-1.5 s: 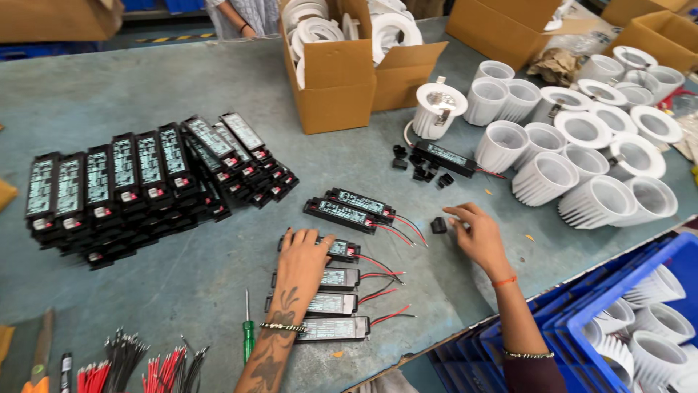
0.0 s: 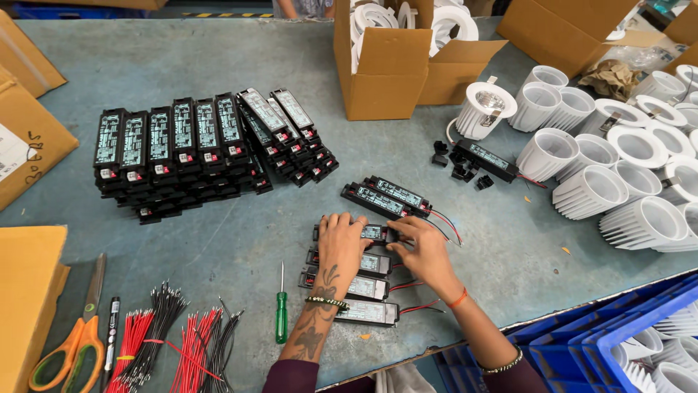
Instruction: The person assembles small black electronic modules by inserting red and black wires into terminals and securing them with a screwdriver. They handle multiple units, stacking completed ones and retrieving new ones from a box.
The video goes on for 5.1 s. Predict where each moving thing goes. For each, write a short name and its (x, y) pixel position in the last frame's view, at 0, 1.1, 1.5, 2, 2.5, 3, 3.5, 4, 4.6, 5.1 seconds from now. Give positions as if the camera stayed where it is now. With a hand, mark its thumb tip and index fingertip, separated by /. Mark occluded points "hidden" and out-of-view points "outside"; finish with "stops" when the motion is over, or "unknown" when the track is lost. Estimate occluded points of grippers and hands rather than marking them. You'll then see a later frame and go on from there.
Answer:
black LED driver with wires: (356, 233) (355, 235) (355, 235) (354, 236) (355, 236) (358, 234) (366, 230) (379, 235) (381, 233) (387, 238)
left hand: (371, 240)/(365, 222) (372, 242)/(365, 222) (372, 243)/(365, 222) (371, 243)/(367, 224) (369, 247)/(371, 220) (367, 243)/(374, 221) (371, 242)/(370, 213) (383, 247)/(379, 221) (398, 243)/(396, 220) (400, 244)/(399, 221)
right hand: (388, 247)/(388, 220) (389, 247)/(383, 223) (389, 246)/(386, 222) (387, 250)/(385, 228) (399, 251)/(399, 224) (405, 240)/(407, 242) (417, 219)/(435, 203) (401, 234)/(400, 217) (401, 223)/(403, 218) (401, 228)/(403, 223)

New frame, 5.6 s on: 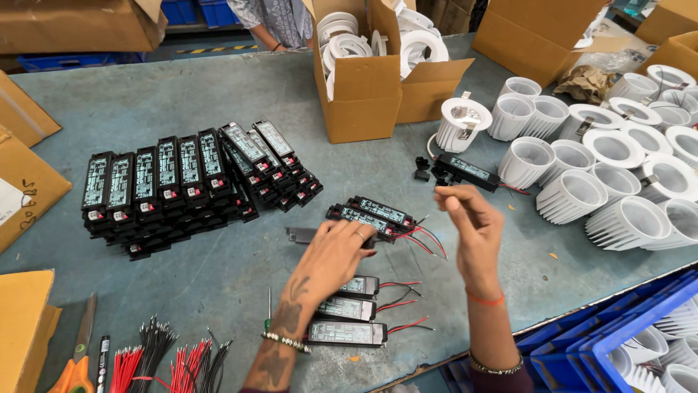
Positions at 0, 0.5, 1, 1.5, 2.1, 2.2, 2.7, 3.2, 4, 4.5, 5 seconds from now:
black LED driver with wires: (325, 237) (332, 255) (331, 259) (330, 260) (335, 262) (334, 262) (335, 261) (309, 363) hidden hidden hidden
black LED driver with wires: (347, 285) (347, 285) (347, 285) (347, 285) (332, 291) (332, 291) (328, 291) outside hidden hidden hidden
black LED driver with wires: (338, 308) (338, 308) (338, 308) (338, 308) (325, 310) (324, 310) (316, 312) outside hidden hidden hidden
black LED driver with wires: (342, 333) (342, 333) (342, 333) (342, 333) (326, 350) (324, 351) (316, 360) outside hidden hidden hidden
small black terminal cap: (368, 255) (364, 256) (362, 268) (361, 269) (365, 277) (364, 276) (363, 273) hidden hidden hidden hidden
left hand: (370, 253)/(374, 234) (365, 253)/(362, 244) (354, 272)/(351, 248) (373, 379)/(382, 374) (391, 312)/(401, 294) (389, 308)/(400, 293) (388, 297)/(404, 307) outside outside outside outside
right hand: (444, 206)/(436, 197) (451, 197)/(452, 185) (429, 224)/(429, 205) (398, 311)/(382, 272) (398, 315)/(383, 286) (397, 317)/(383, 289) (444, 321)/(445, 300) (440, 288)/(442, 280) unknown

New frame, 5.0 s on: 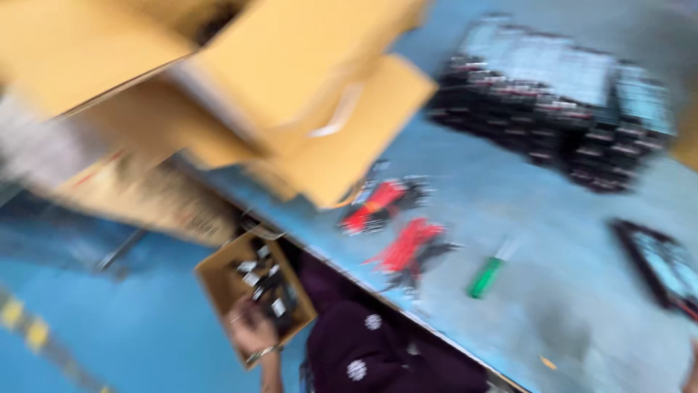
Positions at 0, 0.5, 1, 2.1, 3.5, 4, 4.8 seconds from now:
black LED driver with wires: (646, 267) (646, 267) (646, 248) (586, 279) (571, 289) (571, 289) (586, 284)
small black terminal cap: hidden hidden outside outside (619, 314) (625, 318) (633, 300)
left hand: (245, 299)/(244, 293) (568, 263)/(582, 249) (643, 286)/(690, 248) (579, 309)/(611, 284) (598, 316)/(617, 293) (600, 315)/(617, 291) (607, 307)/(627, 280)

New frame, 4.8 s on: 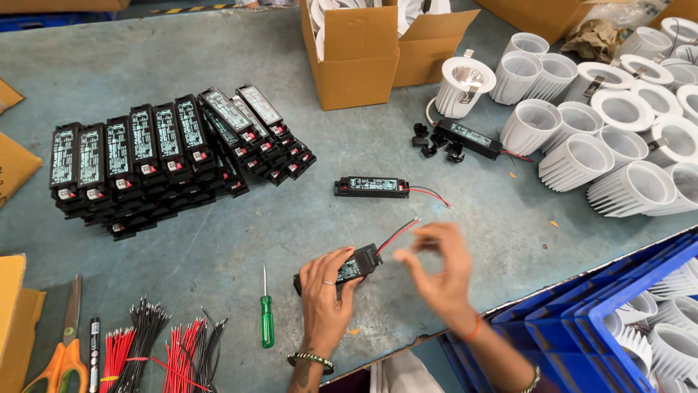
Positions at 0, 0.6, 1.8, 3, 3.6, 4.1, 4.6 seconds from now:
black LED driver with wires: (339, 270) (345, 274) (371, 269) stops
black LED driver with wires: (372, 187) (372, 187) (372, 187) (336, 233) stops
small black terminal cap: (370, 257) (381, 263) (406, 264) stops
small black terminal cap: hidden hidden hidden (423, 188) (380, 214) (367, 229) (364, 230)
left hand: (359, 278)/(350, 252) (366, 286)/(364, 259) (399, 278)/(395, 250) (332, 245)/(336, 225) (344, 245)/(332, 228) stops
right hand: (396, 253)/(407, 233) (376, 270)/(370, 263) (469, 199)/(457, 191) (438, 181)/(434, 174) (390, 228)/(381, 204) (371, 242)/(363, 220) (370, 241)/(357, 221)

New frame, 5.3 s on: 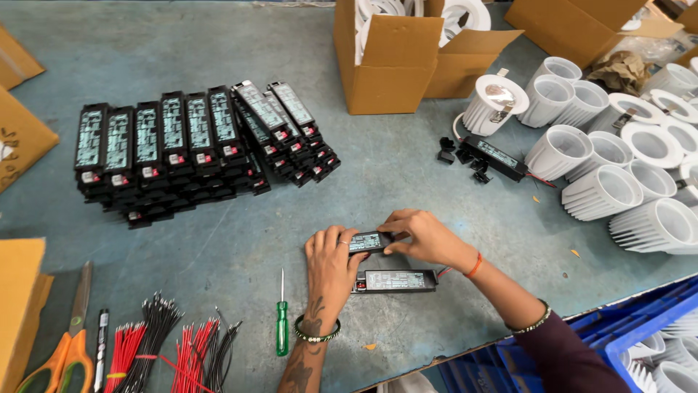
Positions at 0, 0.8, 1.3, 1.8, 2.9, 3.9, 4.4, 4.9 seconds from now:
black LED driver with wires: (358, 242) (357, 244) (360, 245) (297, 237) (230, 300) (278, 276) (280, 275) (279, 264)
small black terminal cap: (386, 238) (386, 243) (387, 243) (324, 264) (251, 334) (309, 294) (310, 295) (307, 289)
green-handled screwdriver: (282, 317) (282, 317) (282, 317) (282, 317) (343, 296) (347, 327) (350, 325) (335, 315)
left hand: (364, 254)/(355, 232) (363, 255)/(360, 233) (365, 253)/(356, 229) (308, 236)/(304, 225) (212, 287)/(230, 255) (255, 260)/(263, 245) (256, 259)/(263, 245) (296, 248)/(292, 242)
right hand: (387, 255)/(378, 229) (385, 255)/(381, 230) (386, 252)/(384, 229) (340, 262)/(336, 252) (359, 318)/(351, 288) (357, 343)/(352, 317) (357, 339)/(352, 315) (340, 329)/(337, 308)

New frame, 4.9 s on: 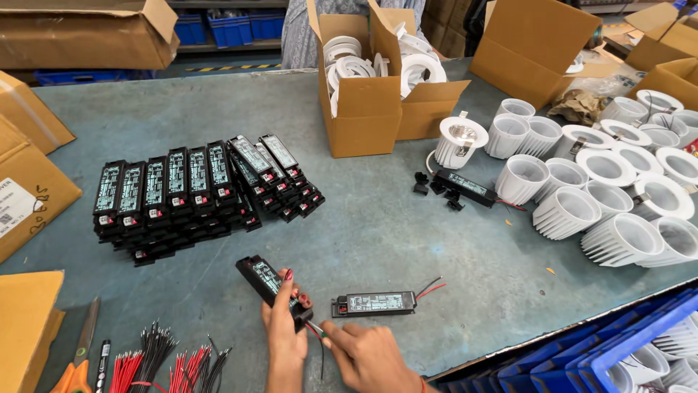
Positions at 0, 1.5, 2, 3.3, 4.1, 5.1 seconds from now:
black LED driver with wires: (274, 290) (263, 295) (264, 296) (315, 341) (333, 344) (331, 344)
small black terminal cap: (300, 314) hidden (337, 285) (337, 273) (322, 285) (319, 283)
green-handled screwdriver: (323, 334) (331, 293) (363, 263) (380, 246) stops
left hand: (289, 277)/(287, 272) (262, 288)/(278, 275) (257, 290)/(272, 271) (330, 353)/(321, 323) (347, 357)/(338, 325) (349, 354)/(338, 324)
right hand: (327, 346)/(325, 327) (320, 299)/(317, 281) (358, 270)/(358, 258) (341, 283)/(333, 266) (341, 283)/(332, 270) (318, 293)/(318, 273)

